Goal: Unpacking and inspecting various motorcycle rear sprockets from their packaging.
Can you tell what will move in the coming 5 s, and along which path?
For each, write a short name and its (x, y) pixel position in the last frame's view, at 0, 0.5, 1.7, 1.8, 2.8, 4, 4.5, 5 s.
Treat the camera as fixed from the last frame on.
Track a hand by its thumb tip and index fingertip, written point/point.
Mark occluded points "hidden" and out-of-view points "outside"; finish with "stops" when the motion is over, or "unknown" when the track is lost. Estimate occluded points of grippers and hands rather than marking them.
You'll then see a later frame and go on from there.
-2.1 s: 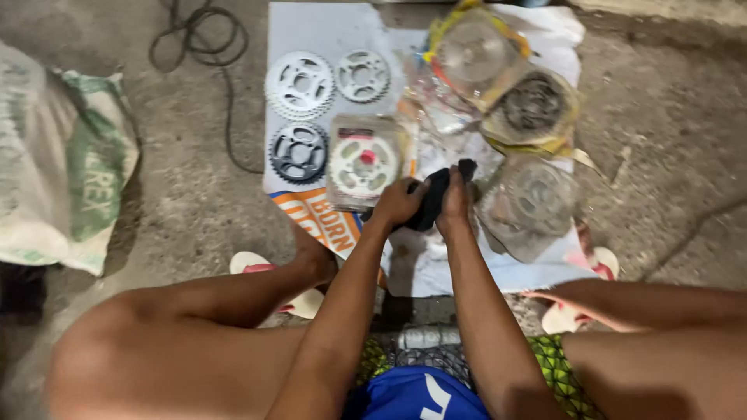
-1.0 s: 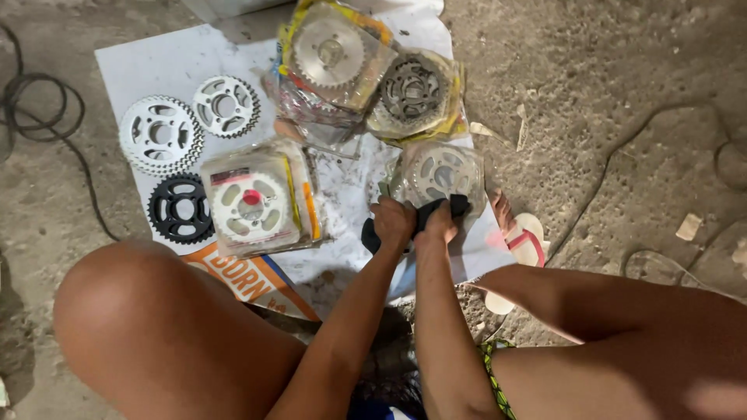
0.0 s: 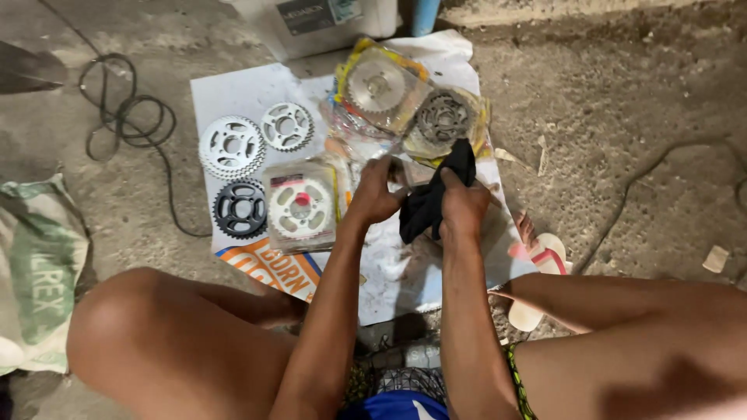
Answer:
black cloth rag: (434, 194) (458, 181) (418, 121) (408, 115) (470, 137) (531, 105) (343, 179) (510, 57)
sprocket packet with orange "Motorcycle Rear Sprocket" label: (414, 175) (387, 175) (335, 137) (330, 138) (362, 143) (391, 196) (375, 220) (398, 213)
left hand: (409, 190)/(403, 170) (340, 153)/(349, 173) (299, 168)/(336, 168) (293, 162)/(334, 150) (288, 170)/(343, 160) (366, 207)/(369, 206) (377, 237)/(370, 234) (381, 231)/(374, 241)
right hand: (447, 168)/(458, 175) (523, 134)/(503, 147) (416, 100)/(421, 107) (409, 106)/(424, 106) (478, 56)/(442, 66) (555, 87)/(530, 96) (369, 198)/(362, 164) (588, 45)/(529, 4)

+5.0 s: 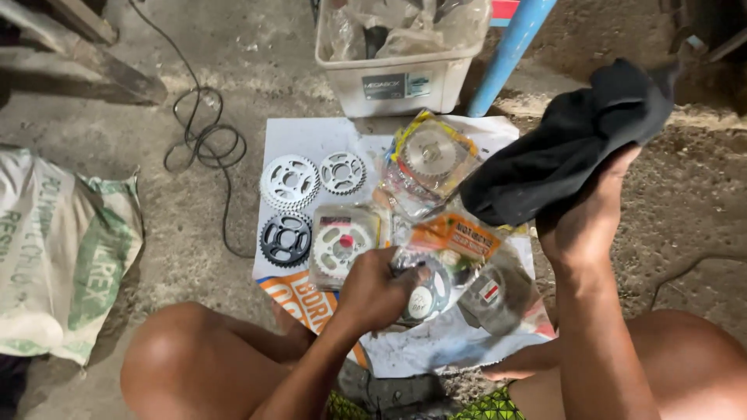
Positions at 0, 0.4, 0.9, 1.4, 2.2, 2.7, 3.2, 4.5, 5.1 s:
black cloth rag: (566, 146) (484, 181) (478, 180) (419, 245) (526, 183) (480, 201) (427, 232) (445, 247) (543, 204)
sprocket packet with orange "Motorcycle Rear Sprocket" label: (444, 259) (424, 258) (428, 272) (412, 295) (448, 265) (432, 265) (410, 272) (417, 275) (437, 261)
left hand: (422, 273)/(412, 281) (418, 262)/(409, 271) (414, 267)/(406, 274) (412, 276)/(412, 274) (415, 277)/(411, 283) (414, 265)/(408, 270) (410, 268)/(394, 280) (426, 275)/(408, 267) (421, 264)/(424, 242)
right hand: (637, 149)/(587, 109) (497, 186)/(479, 211) (484, 223)/(482, 219) (433, 274)/(426, 250) (542, 177)/(529, 183) (474, 228)/(481, 227) (436, 259)/(437, 247) (444, 255)/(443, 248) (576, 195)/(556, 181)

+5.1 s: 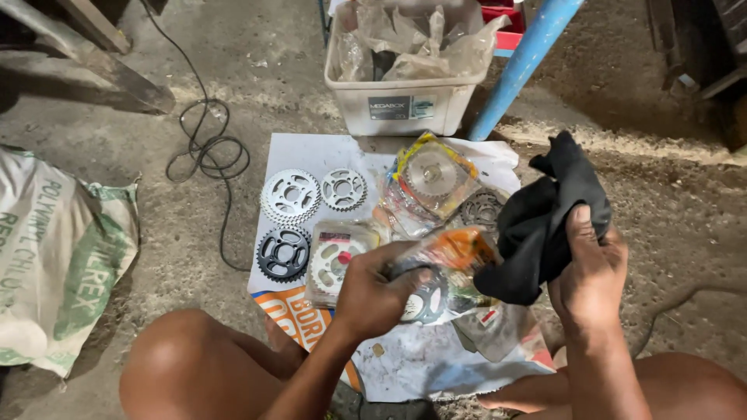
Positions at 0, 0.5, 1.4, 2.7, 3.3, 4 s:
black cloth rag: (549, 222) (488, 247) (455, 253) (510, 254) (516, 231) (525, 226)
sprocket packet with orange "Motorcycle Rear Sprocket" label: (441, 275) (428, 291) (425, 294) (409, 268) (408, 263) (428, 255)
left hand: (426, 278)/(429, 256) (423, 281)/(422, 276) (424, 276)/(416, 291) (355, 222)/(360, 254) (332, 212)/(355, 224) (367, 220)/(379, 249)
right hand: (581, 214)/(561, 200) (477, 271)/(478, 255) (454, 274)/(450, 262) (514, 250)/(510, 249) (522, 256)/(502, 249) (513, 209)/(502, 227)

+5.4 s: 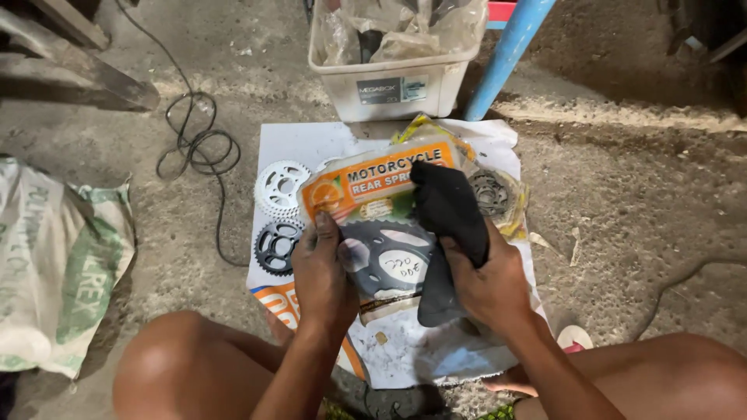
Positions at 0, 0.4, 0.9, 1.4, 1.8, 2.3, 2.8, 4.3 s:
black cloth rag: (449, 228) (455, 231) (498, 215) (446, 243) (435, 232) (390, 265) (530, 188) (411, 290)
sprocket packet with orange "Motorcycle Rear Sprocket" label: (385, 231) (387, 232) (381, 199) (373, 186) (381, 194) (375, 192) (406, 216) (378, 238)
left hand: (321, 206)/(346, 214) (326, 202)/(347, 210) (311, 207)/(351, 192) (310, 204)/(353, 187) (327, 214)/(357, 200) (328, 213)/(357, 212) (319, 215)/(353, 208) (346, 218)/(404, 208)
right hand: (442, 236)/(451, 232) (454, 250)/(461, 256) (510, 209)/(490, 207) (416, 247)/(429, 244) (407, 254)/(423, 226) (394, 279)/(387, 252) (564, 179)/(525, 175) (427, 295)/(431, 292)

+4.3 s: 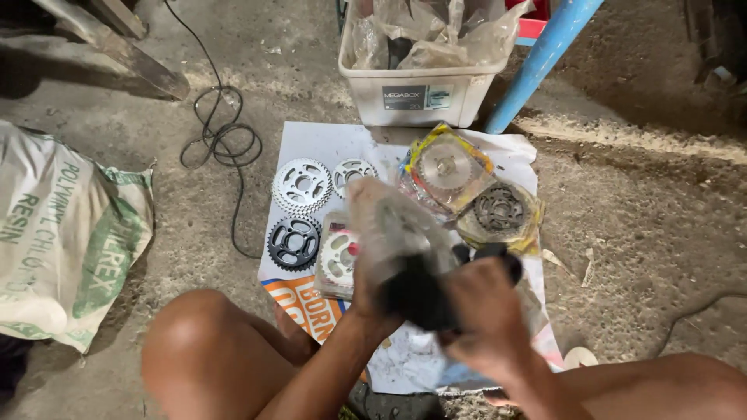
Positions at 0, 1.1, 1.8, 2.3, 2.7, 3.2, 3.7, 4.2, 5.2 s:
black cloth rag: (426, 294) (406, 252) (430, 225) (438, 205) (401, 249) (500, 215) (595, 192) (476, 233) (483, 245)
sprocket packet with orange "Motorcycle Rear Sprocket" label: (399, 239) (390, 246) (423, 275) (434, 287) (419, 288) (436, 262) (443, 240) (433, 237) (425, 237)
left hand: (369, 217)/(427, 212) (349, 257)/(391, 252) (331, 282)/(381, 272) (331, 283)/(384, 272) (344, 230)/(424, 217) (343, 233)/(433, 218) (407, 242)/(411, 243) (392, 230)/(399, 232) (386, 225)/(395, 225)
right hand: (441, 301)/(447, 298) (436, 285)/(421, 256) (436, 268)/(434, 243) (439, 247)/(438, 227) (420, 276)/(418, 263) (492, 225)/(502, 208) (629, 192)/(589, 179) (489, 221)/(496, 228) (494, 239)/(497, 222)

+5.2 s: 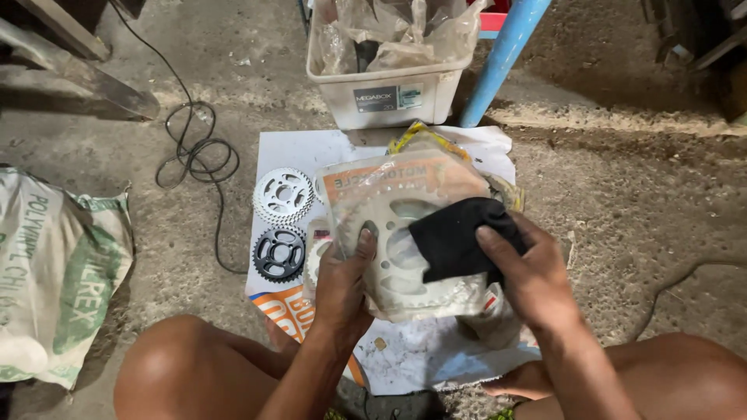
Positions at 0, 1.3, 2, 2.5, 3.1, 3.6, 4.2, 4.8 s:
black cloth rag: (462, 238) (455, 269) (469, 239) (444, 260) (446, 257) (458, 260) (435, 296) (435, 311)
sprocket packet with orange "Motorcycle Rear Sprocket" label: (406, 236) (379, 221) (386, 193) (376, 194) (368, 178) (371, 195) (430, 211) (443, 230)
left hand: (366, 228)/(376, 227) (333, 222)/(343, 217) (375, 250)/(380, 227) (365, 246)/(366, 224) (363, 238)/(367, 208) (361, 234)/(366, 215) (405, 249)/(432, 236) (392, 233)/(385, 213)
right hand: (472, 232)/(474, 215) (451, 274)/(457, 238) (486, 240)/(478, 217) (456, 267)/(453, 243) (498, 233)/(456, 221) (462, 266)/(465, 226) (412, 271)/(431, 238) (462, 245)/(462, 262)

